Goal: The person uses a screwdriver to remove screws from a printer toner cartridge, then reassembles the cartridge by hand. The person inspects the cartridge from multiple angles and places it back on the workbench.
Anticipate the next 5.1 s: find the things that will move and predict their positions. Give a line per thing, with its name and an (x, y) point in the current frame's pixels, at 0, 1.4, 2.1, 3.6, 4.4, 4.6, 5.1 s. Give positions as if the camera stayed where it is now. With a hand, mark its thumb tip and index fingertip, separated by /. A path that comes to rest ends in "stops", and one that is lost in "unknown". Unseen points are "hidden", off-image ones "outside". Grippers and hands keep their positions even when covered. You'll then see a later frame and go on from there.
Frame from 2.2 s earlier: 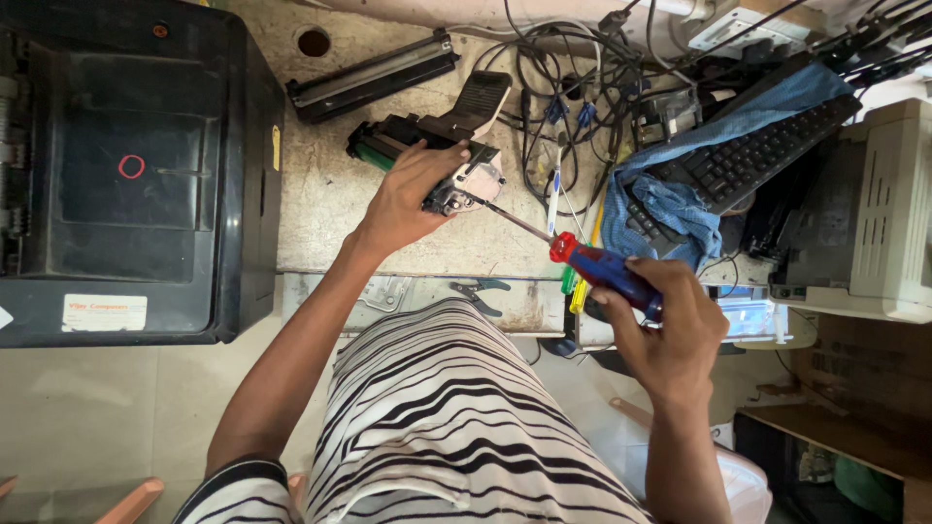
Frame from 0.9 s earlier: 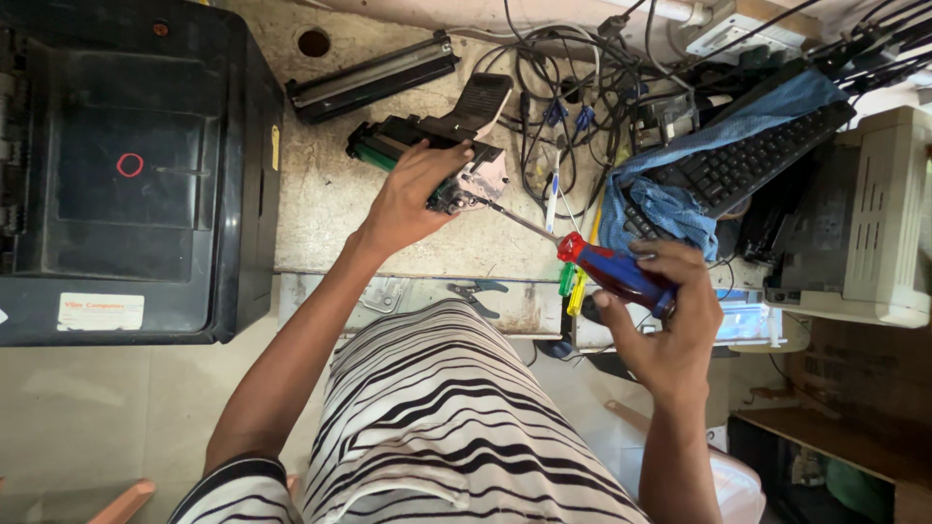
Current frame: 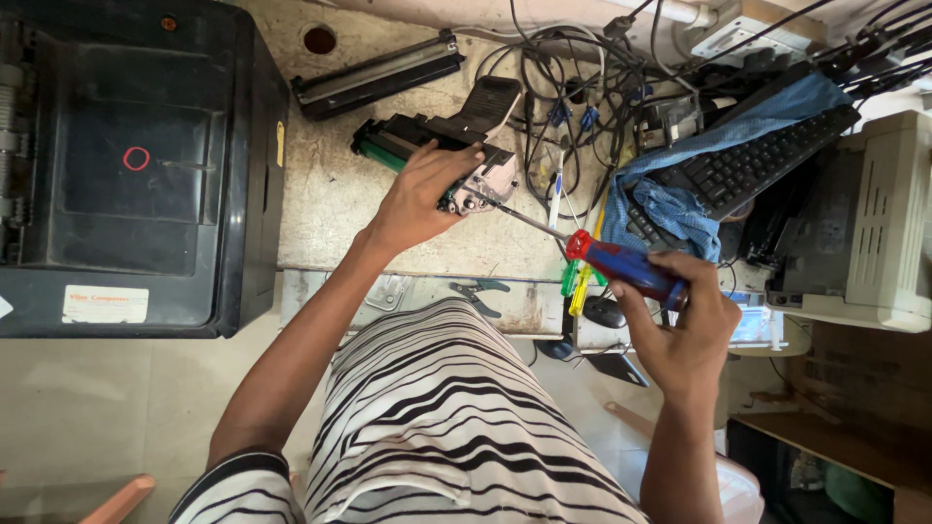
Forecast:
right hand: (613, 280)/(660, 259) (604, 291)/(658, 257) (606, 290)/(643, 262) (616, 296)/(650, 265) (614, 270)/(657, 252) (607, 302)/(657, 268) (602, 299)/(642, 262)

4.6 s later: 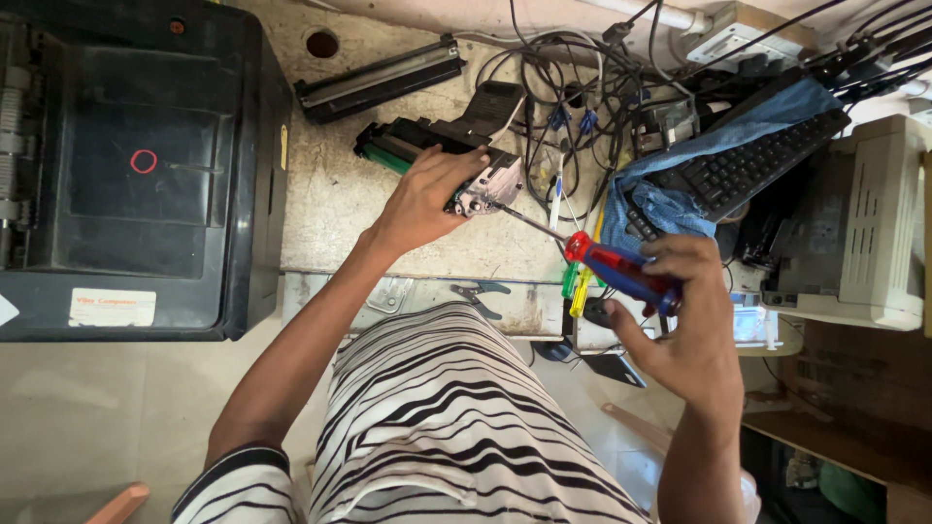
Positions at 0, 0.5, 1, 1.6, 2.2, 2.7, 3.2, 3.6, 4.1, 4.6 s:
black toner cartridge with green drum: (440, 159) (443, 161) (440, 159) (440, 160) (440, 160) (443, 163) (440, 160) (445, 164) (444, 181) (432, 180)
red and blue handled screwdriver: (593, 255) (592, 255) (595, 256) (592, 258) (591, 257) (590, 260) (600, 250) (606, 254) (641, 279) (634, 275)
left hand: (474, 217)/(483, 160) (478, 222)/(486, 168) (469, 215)/(485, 162) (470, 218)/(485, 163) (468, 216)/(486, 161) (476, 220)/(489, 166) (477, 213)/(486, 160) (479, 226)/(498, 170) (480, 234)/(509, 215) (466, 247)/(496, 232)
right hand: (609, 303)/(659, 268) (604, 300)/(644, 263) (612, 278)/(650, 263) (615, 299)/(643, 272) (607, 294)/(639, 270) (605, 293)/(641, 271) (611, 271)/(667, 253) (638, 266)/(672, 266) (672, 293)/(693, 302) (664, 292)/(687, 296)

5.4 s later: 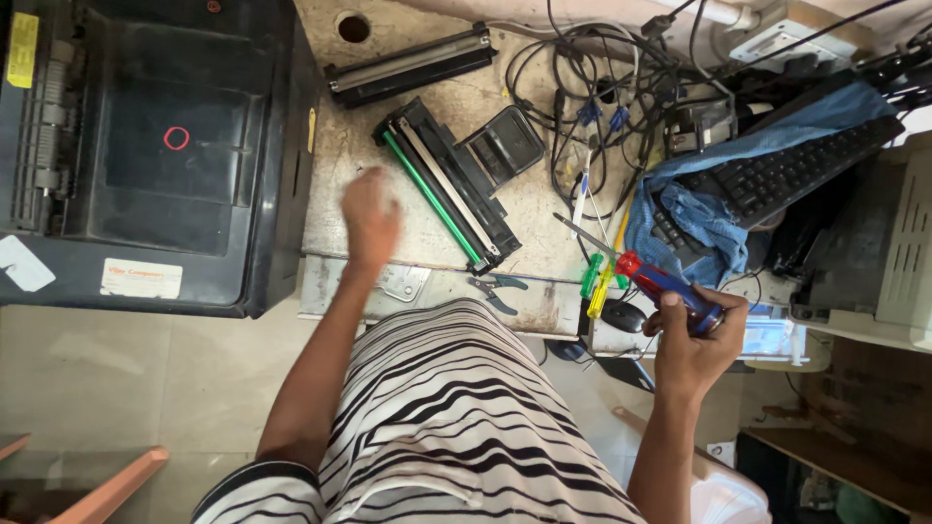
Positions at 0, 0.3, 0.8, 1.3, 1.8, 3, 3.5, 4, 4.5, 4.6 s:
red and blue handled screwdriver: (641, 271) (637, 270) (569, 268) (553, 265) (557, 270) (588, 278) (620, 291) (627, 300) stops
small metal screw: hidden hidden (424, 192) (450, 211) (450, 219) hidden (524, 225) (542, 232) stops
left hand: (393, 196)/(392, 170) (369, 171)/(356, 151) (425, 193)/(423, 180) (446, 219)/(448, 208) (446, 223)/(449, 214) (423, 241)/(448, 204) (442, 249)/(481, 215) (462, 232)/(499, 213) (475, 234)/(502, 203) (478, 234)/(504, 199)
right hand: (670, 292)/(697, 294) (667, 293)/(696, 294) (594, 296)/(621, 283) (579, 294)/(605, 278) (586, 300)/(610, 282) (625, 294)/(631, 284) (656, 315)/(666, 307) (663, 324)/(671, 317) stops

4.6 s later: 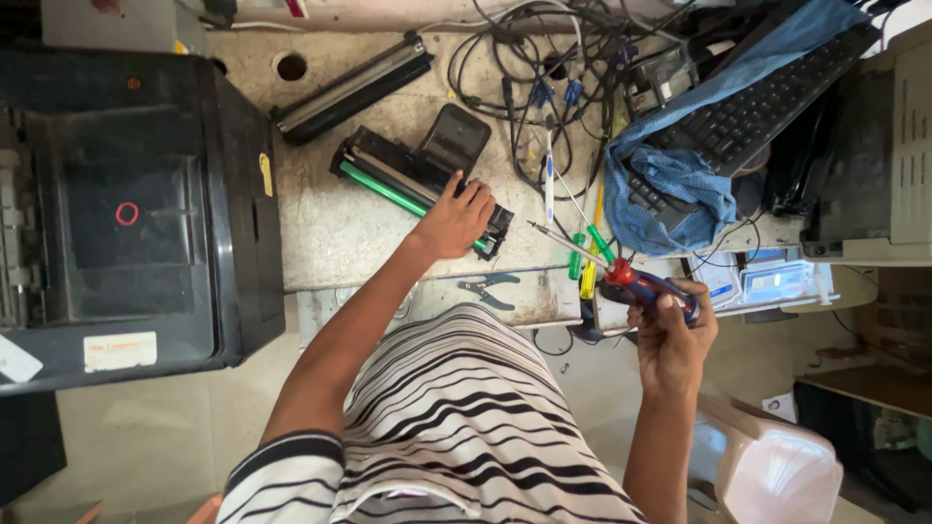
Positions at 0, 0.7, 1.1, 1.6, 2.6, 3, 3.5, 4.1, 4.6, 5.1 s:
black toner cartridge with green drum: (422, 185) (395, 200) (402, 207) (404, 208) (411, 210) (414, 209) stops
red and blue handled screwdriver: (628, 278) (601, 309) (579, 304) (575, 302) (596, 304) (598, 305) (597, 303) (588, 308) (587, 315) (586, 317)
small metal screw: (533, 224) (463, 269) (447, 266) (445, 263) hidden hidden hidden hidden hidden hidden
left hand: (470, 235)/(488, 195) (447, 255)/(444, 166) (453, 271)/(463, 181) (455, 274)/(466, 183) (469, 275)/(492, 190) (472, 269)/(495, 190) (471, 265)/(495, 188) (474, 272)/(500, 195) stops
right hand: (667, 297)/(676, 288) (635, 329)/(675, 310) (604, 327)/(649, 302) (597, 325)/(643, 299) (629, 320)/(661, 296) (630, 323)/(657, 297) (634, 321)/(655, 294) (620, 356)/(649, 319) (620, 350)/(641, 326) (618, 353)/(644, 330)

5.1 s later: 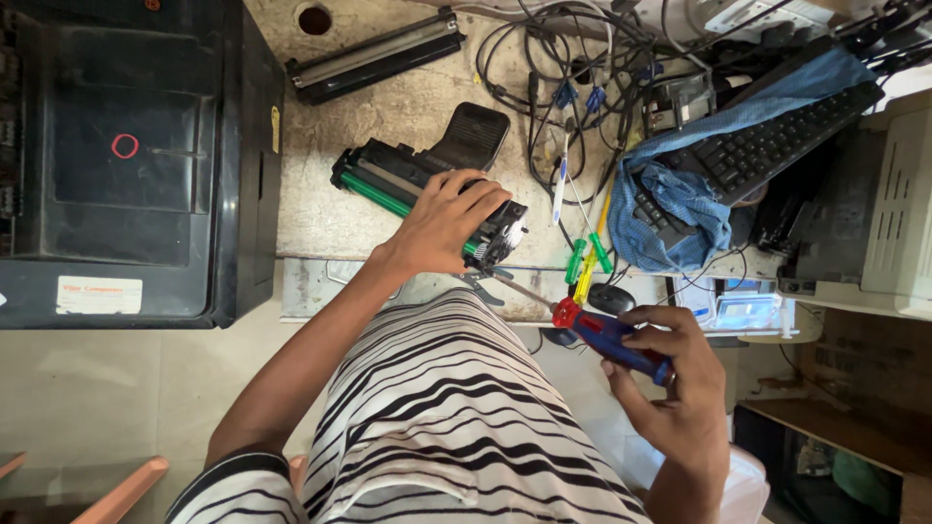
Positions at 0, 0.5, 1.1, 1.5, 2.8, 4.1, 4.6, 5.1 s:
right hand: (607, 361)/(636, 342) (610, 351)/(640, 329) (607, 351)/(635, 324) (601, 357)/(639, 330) (607, 362)/(628, 344) (588, 380)/(628, 342) (598, 359)/(631, 337) (620, 344)/(637, 341)

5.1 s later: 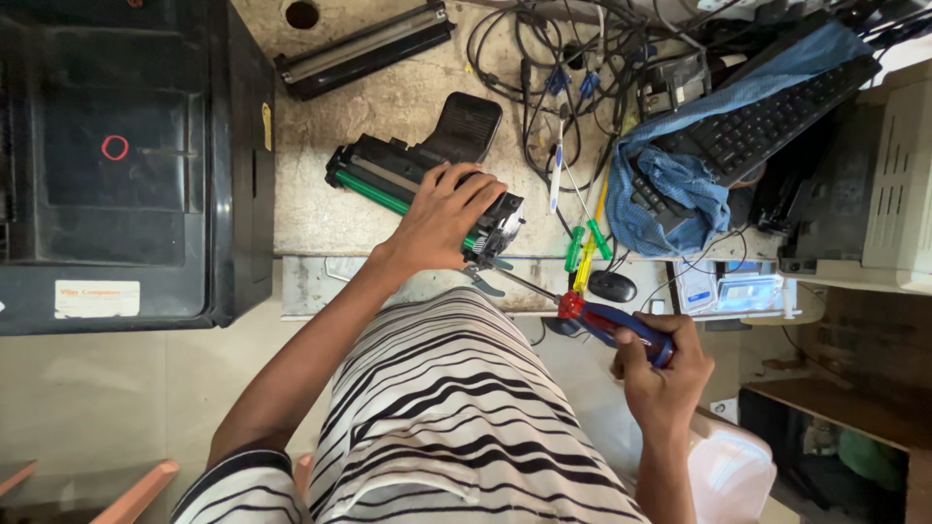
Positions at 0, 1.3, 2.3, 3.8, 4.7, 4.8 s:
red and blue handled screwdriver: (584, 311) (608, 192) stops
long black cartridge cover section: (364, 51) (364, 51) (373, 52) (428, 156) (429, 216) (426, 211)
left hand: (467, 255)/(502, 188) (470, 233)/(494, 188) (365, 111)/(327, 37) (406, 184)/(429, 180) (362, 228)/(373, 235) (341, 221)/(345, 219)
right hand: (623, 330)/(640, 326) (596, 219)/(614, 211) (554, 255)/(565, 249) (513, 230)/(519, 219) (464, 263)/(473, 213) (457, 259)/(466, 207)

